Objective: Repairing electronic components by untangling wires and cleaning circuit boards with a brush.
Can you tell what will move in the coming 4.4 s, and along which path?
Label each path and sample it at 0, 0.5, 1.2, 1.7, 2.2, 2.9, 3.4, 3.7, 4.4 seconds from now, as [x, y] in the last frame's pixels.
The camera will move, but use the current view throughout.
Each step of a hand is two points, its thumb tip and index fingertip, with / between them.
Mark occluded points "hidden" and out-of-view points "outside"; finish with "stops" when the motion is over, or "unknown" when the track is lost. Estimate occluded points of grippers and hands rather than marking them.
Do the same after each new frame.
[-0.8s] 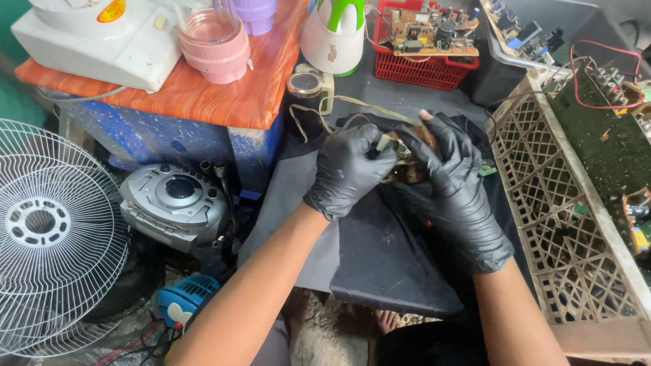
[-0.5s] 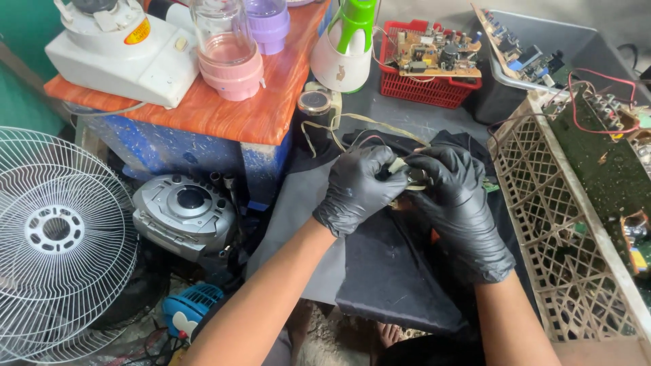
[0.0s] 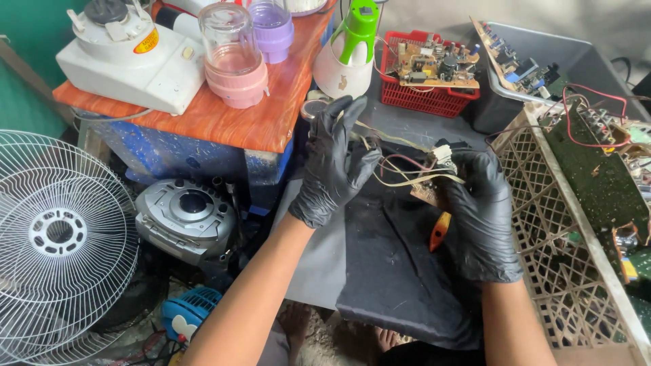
small circuit board with beige and red wires: [431, 181] [444, 182] [412, 189] [398, 192] [391, 188] [398, 188] [431, 172] [413, 161] [414, 63]
left hand: [375, 145]/[362, 100] [356, 132]/[355, 124] [350, 114]/[360, 109] [346, 133]/[358, 135] [349, 132]/[364, 142] [353, 140]/[372, 131] [375, 126]/[389, 121] [423, 150]/[417, 139] [361, 141]/[375, 125]
right hand: [429, 175]/[446, 158] [454, 163]/[460, 157] [427, 181]/[439, 135] [404, 187]/[415, 135] [393, 216]/[397, 149] [385, 212]/[396, 163] [419, 185]/[433, 155] [391, 186]/[408, 148] [396, 95]/[419, 75]

